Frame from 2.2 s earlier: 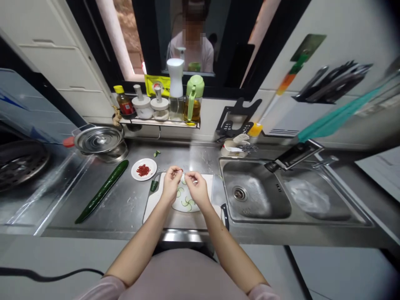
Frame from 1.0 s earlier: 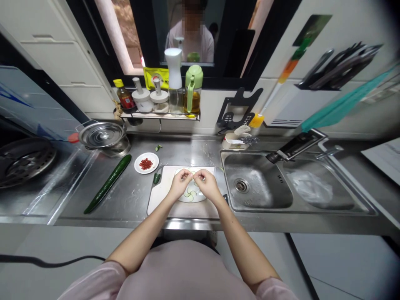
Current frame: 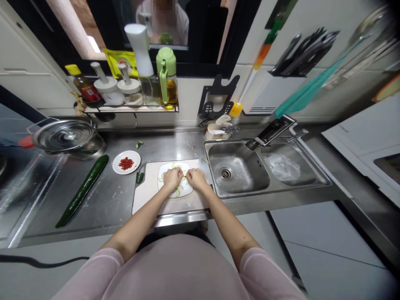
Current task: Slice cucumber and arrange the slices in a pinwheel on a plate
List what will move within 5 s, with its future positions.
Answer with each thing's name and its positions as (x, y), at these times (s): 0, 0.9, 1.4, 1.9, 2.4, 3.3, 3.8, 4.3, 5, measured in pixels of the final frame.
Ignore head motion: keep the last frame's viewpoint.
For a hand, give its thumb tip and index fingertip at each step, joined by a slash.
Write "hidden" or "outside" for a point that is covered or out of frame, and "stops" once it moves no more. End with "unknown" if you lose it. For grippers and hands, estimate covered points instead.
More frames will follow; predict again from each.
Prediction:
left hand: (182, 174)/(182, 174) (184, 174)/(183, 175) (184, 174)/(183, 175) (181, 174)/(181, 174) (159, 165)/(159, 165) (115, 159)/(118, 156) (120, 158)/(124, 157) (120, 157)/(121, 159) (119, 159)/(122, 160)
right hand: (188, 175)/(187, 176) (189, 175)/(189, 175) (193, 174)/(192, 175) (192, 176)/(189, 179) (189, 178)/(188, 182) (185, 180)/(186, 183) (187, 181)/(188, 184) stops

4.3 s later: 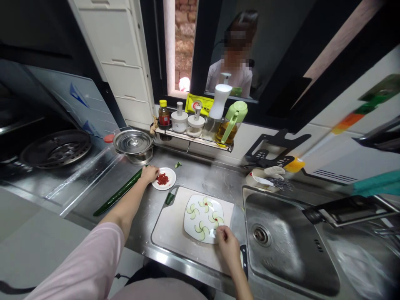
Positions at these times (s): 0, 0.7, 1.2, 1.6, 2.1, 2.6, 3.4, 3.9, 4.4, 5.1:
small red garnish piece: hidden hidden hidden hidden (178, 182) (206, 203) (206, 211) (208, 226) hidden hidden
left hand: (159, 172)/(158, 174) (157, 173)/(158, 175) (157, 173)/(158, 172) (157, 173)/(157, 174) (177, 182)/(178, 182) (201, 204)/(202, 203) (204, 214)/(205, 213) (195, 217)/(197, 214) (197, 226)/(197, 226) (200, 228)/(198, 228)
right hand: (219, 229)/(217, 233) (219, 232)/(217, 236) (219, 234)/(217, 238) (219, 235)/(217, 239) (215, 222)/(213, 224) (210, 211)/(208, 207) (210, 216)/(208, 217) (211, 227)/(208, 228) (204, 231)/(203, 233) (204, 231)/(203, 233)

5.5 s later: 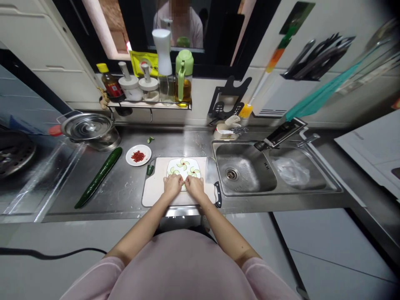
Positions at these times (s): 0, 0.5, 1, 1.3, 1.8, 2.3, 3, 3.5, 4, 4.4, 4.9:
small red garnish piece: hidden hidden hidden hidden hidden hidden hidden hidden (137, 152) (173, 168) (178, 178)
left hand: (182, 180)/(182, 182) (181, 179)/(181, 181) (182, 180)/(181, 181) (182, 180)/(181, 181) (181, 179)/(182, 179) (154, 165)/(154, 165) (131, 156)/(131, 155) (130, 156)/(132, 157) (135, 151)/(134, 153) (172, 167)/(170, 168) (179, 178)/(176, 178)
right hand: (186, 181)/(187, 183) (190, 178)/(189, 179) (186, 181)/(187, 182) (186, 181)/(186, 182) (193, 177)/(191, 179) (195, 177)/(194, 181) (198, 178)/(197, 182) (199, 178)/(198, 182) (196, 177)/(196, 181) (185, 172)/(184, 173) (179, 177)/(179, 180)

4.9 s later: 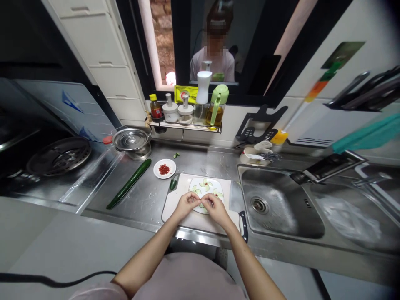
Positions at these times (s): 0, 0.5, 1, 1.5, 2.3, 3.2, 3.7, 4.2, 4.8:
small red garnish piece: (201, 200) (201, 203) (199, 201) (199, 192) hidden hidden (197, 193) stops
left hand: (202, 199)/(198, 199) (202, 203)/(198, 202) (199, 202)/(196, 201) (188, 190)/(186, 189) (192, 189)/(192, 189) (193, 189)/(193, 189) (184, 194)/(182, 192) (189, 202)/(186, 197) (192, 203)/(190, 197)
right hand: (202, 199)/(202, 202) (203, 202)/(202, 204) (200, 202)/(199, 202) (200, 192)/(199, 193) (197, 190)/(196, 191) (198, 189)/(198, 190) (226, 200)/(224, 202) (221, 211)/(222, 207) (221, 210)/(225, 207)

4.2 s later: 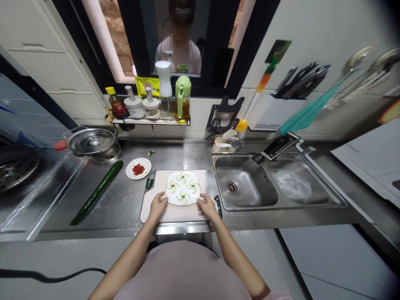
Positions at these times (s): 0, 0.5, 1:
left hand: (168, 197)/(164, 193) (170, 197)/(168, 192) (165, 207)/(162, 198)
right hand: (198, 199)/(199, 195) (198, 198)/(201, 194) (204, 204)/(207, 202)

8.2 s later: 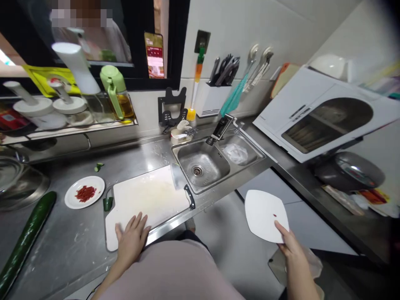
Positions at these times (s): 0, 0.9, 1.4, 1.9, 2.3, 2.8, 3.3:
white square plate: hidden (229, 201) (214, 192) (186, 183) (161, 168) (147, 163) (145, 162)
left hand: (147, 226)/(147, 217) (223, 205)/(220, 187) (208, 198)/(208, 188) (179, 188)/(178, 178) (149, 172)/(146, 164) (135, 166)/(131, 163) (132, 165)/(128, 161)

